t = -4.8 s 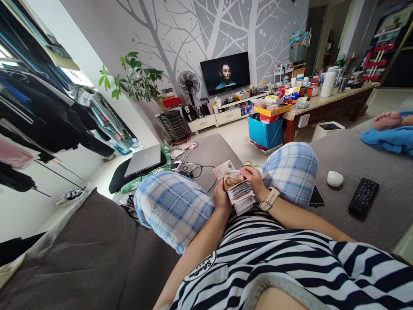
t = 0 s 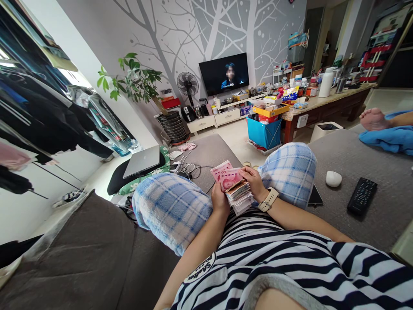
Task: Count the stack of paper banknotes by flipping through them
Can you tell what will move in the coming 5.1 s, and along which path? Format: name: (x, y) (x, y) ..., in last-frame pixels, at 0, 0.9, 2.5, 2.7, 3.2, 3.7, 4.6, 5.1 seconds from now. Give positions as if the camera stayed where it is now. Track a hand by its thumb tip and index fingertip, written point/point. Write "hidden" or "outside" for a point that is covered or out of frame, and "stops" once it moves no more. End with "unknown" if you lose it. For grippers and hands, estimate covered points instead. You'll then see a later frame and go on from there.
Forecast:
left hand: (222, 180)/(224, 187) (228, 180)/(228, 176) (222, 178)/(225, 181) (224, 178)/(226, 177) (224, 179)/(226, 180) (222, 180)/(227, 180) (222, 179)/(225, 181) (228, 179)/(226, 175)

